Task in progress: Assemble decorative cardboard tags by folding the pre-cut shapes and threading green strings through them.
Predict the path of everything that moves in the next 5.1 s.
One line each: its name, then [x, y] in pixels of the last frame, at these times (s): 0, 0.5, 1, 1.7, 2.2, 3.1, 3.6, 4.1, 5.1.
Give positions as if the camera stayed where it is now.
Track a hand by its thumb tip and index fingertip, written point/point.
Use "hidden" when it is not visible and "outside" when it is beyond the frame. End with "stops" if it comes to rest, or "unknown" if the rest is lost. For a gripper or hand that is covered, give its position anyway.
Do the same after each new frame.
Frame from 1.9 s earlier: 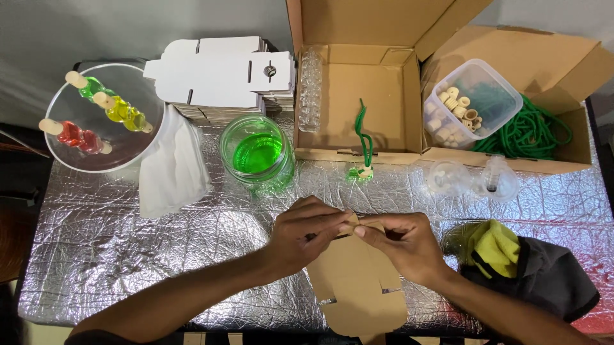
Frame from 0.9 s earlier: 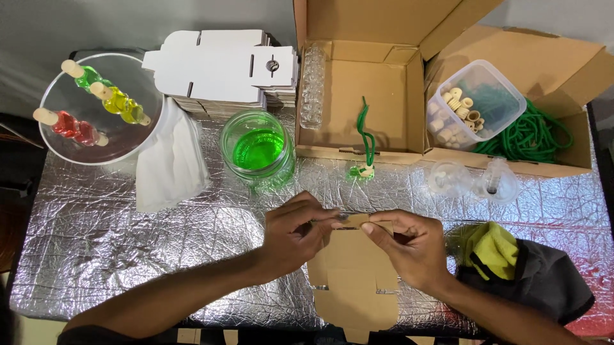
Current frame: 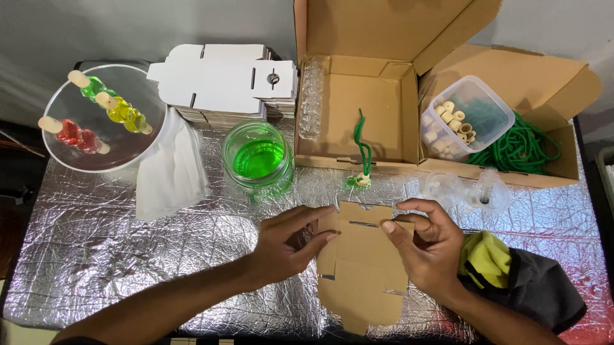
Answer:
brown and white die-cut cardboard blank: [363, 261] [357, 269] [349, 258] [332, 267] [332, 277] [347, 225] [332, 200] [328, 207] [345, 192]
left hand: [333, 235]/[332, 206] [324, 228]/[317, 238] [319, 217]/[308, 233] [328, 234]/[324, 244] [329, 242]/[310, 255] [323, 289]/[341, 250] [326, 236]/[316, 212] [319, 238]/[315, 215] [323, 227]/[321, 210]
right hand: [386, 224]/[397, 214] [377, 233]/[390, 229] [378, 232]/[377, 217] [364, 240]/[364, 243] [359, 253]/[361, 256] [399, 221]/[395, 220] [369, 240]/[372, 216] [394, 233]/[385, 218] [369, 237]/[362, 232]

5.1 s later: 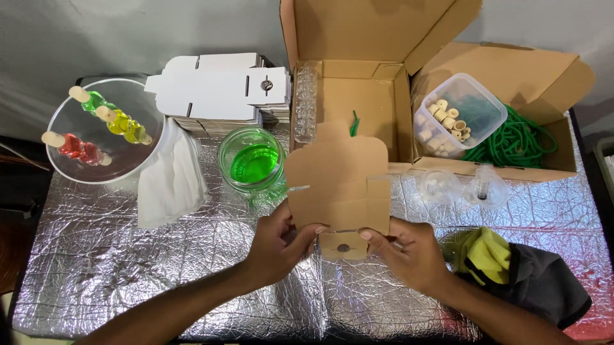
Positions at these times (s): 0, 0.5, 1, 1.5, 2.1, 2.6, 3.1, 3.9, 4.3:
brown and white die-cut cardboard blank: [340, 194] [352, 200] [345, 208] [349, 246] [338, 262] [357, 218] [352, 210] [350, 252] [350, 245]
left hand: [320, 230]/[317, 213] [320, 235]/[328, 221] [323, 246]/[340, 219] [342, 269]/[327, 283] [331, 265]/[294, 281] [328, 247]/[318, 260] [308, 223]/[313, 232] [341, 267]/[318, 287] [337, 263]/[336, 274]
right hand: [365, 238]/[358, 233] [381, 222]/[366, 206] [380, 234]/[377, 257] [349, 265]/[355, 264] [351, 257]/[343, 271] [378, 227]/[377, 250] [387, 232]/[380, 242] [354, 268]/[340, 260] [358, 256]/[364, 268]

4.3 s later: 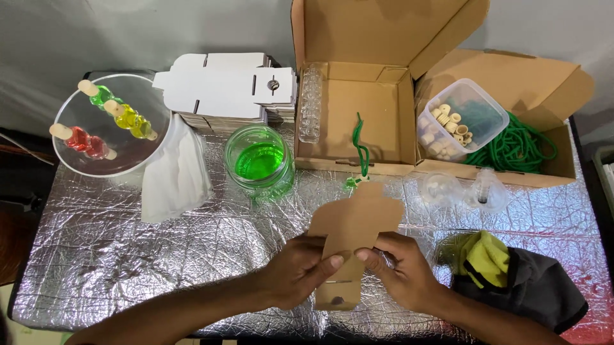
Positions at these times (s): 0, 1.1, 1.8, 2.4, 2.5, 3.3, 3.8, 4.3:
brown and white die-cut cardboard blank: [352, 242] [357, 239] [370, 238] [347, 216] [349, 218] [347, 219] [348, 222] [343, 231]
left hand: [339, 260]/[337, 271] [349, 270]/[354, 263] [344, 269]/[356, 223] [320, 221]/[315, 202] [320, 220]/[321, 204] [299, 217]/[318, 223] [311, 218]/[322, 227] [331, 229]/[316, 236]
right hand: [359, 254]/[365, 266] [368, 238]/[372, 260] [394, 227]/[354, 236] [375, 221]/[368, 219] [378, 222]/[367, 215] [367, 237]/[374, 254] [369, 243]/[353, 258] [365, 240]/[375, 256]

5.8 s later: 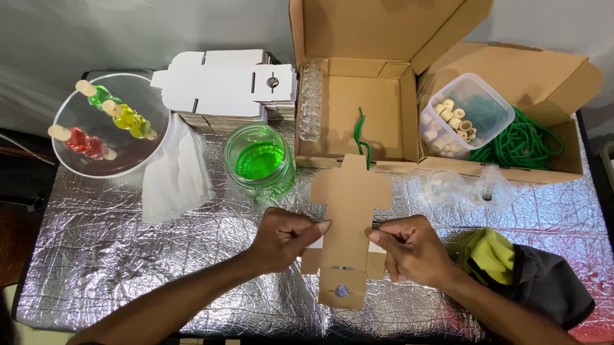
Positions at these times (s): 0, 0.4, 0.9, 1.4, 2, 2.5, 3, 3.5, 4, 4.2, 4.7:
brown and white die-cut cardboard blank: [347, 230] [345, 228] [344, 197] [351, 213] [351, 218] [353, 215] [356, 213] [350, 219] [348, 228] stops
left hand: [326, 226]/[295, 250] [324, 222]/[292, 248] [317, 208]/[313, 196] [322, 212]/[311, 225] [323, 227]/[321, 223] [326, 222]/[323, 214] [323, 215]/[320, 184] [322, 223]/[319, 224] [333, 236]/[321, 244] [332, 232]/[306, 241] [320, 223]/[304, 239]
right hand: [368, 235]/[390, 261] [368, 234]/[370, 254] [372, 225]/[376, 211] [392, 213]/[386, 236] [370, 231]/[366, 227] [375, 231]/[369, 231] [384, 221]/[374, 225] [383, 230]/[377, 233] [375, 232]/[379, 244] [377, 232]/[375, 227] [374, 234]/[388, 244]

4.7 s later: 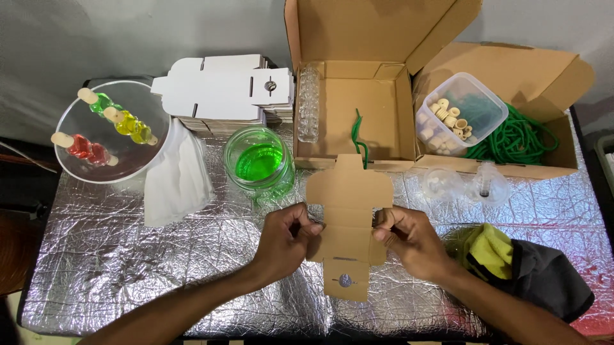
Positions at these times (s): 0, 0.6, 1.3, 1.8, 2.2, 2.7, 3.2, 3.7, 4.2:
brown and white die-cut cardboard blank: [348, 226] [370, 193] [353, 213] [348, 217] [345, 230] [352, 232] [355, 218] [358, 206] [357, 209]
left hand: [320, 223]/[305, 239] [323, 226]/[314, 188] [321, 222]/[323, 187] [325, 225]/[300, 215] [324, 231]/[324, 234] [327, 237]/[329, 237] [311, 216]/[320, 200] [326, 235]/[332, 218] [325, 236]/[317, 189]
right hand: [373, 232]/[387, 242] [400, 200]/[396, 209] [379, 216]/[389, 211] [390, 232]/[390, 238] [387, 240]/[372, 242] [367, 242]/[373, 242] [387, 223]/[380, 220] [393, 214]/[380, 209] [393, 227]/[386, 222]

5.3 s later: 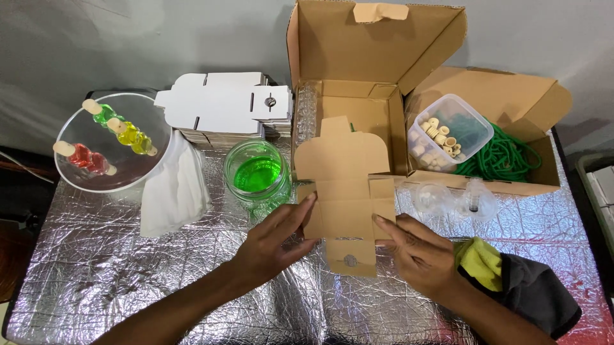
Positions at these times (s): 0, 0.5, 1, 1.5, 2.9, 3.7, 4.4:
brown and white die-cut cardboard blank: [344, 196] [341, 211] [342, 234] [347, 255] [344, 286] [341, 294] [335, 288]
left hand: [318, 243]/[310, 202] [310, 236]/[289, 243] [323, 252]/[309, 196] [330, 255]/[337, 243] [310, 266]/[344, 260] [340, 283]/[336, 280] [331, 253]/[316, 269]
right hand: [392, 239]/[384, 222] [369, 260]/[366, 249] [372, 246]/[373, 224] [365, 252]/[358, 238] [360, 281]/[373, 263] [347, 274]/[345, 278] [379, 337]/[335, 253]

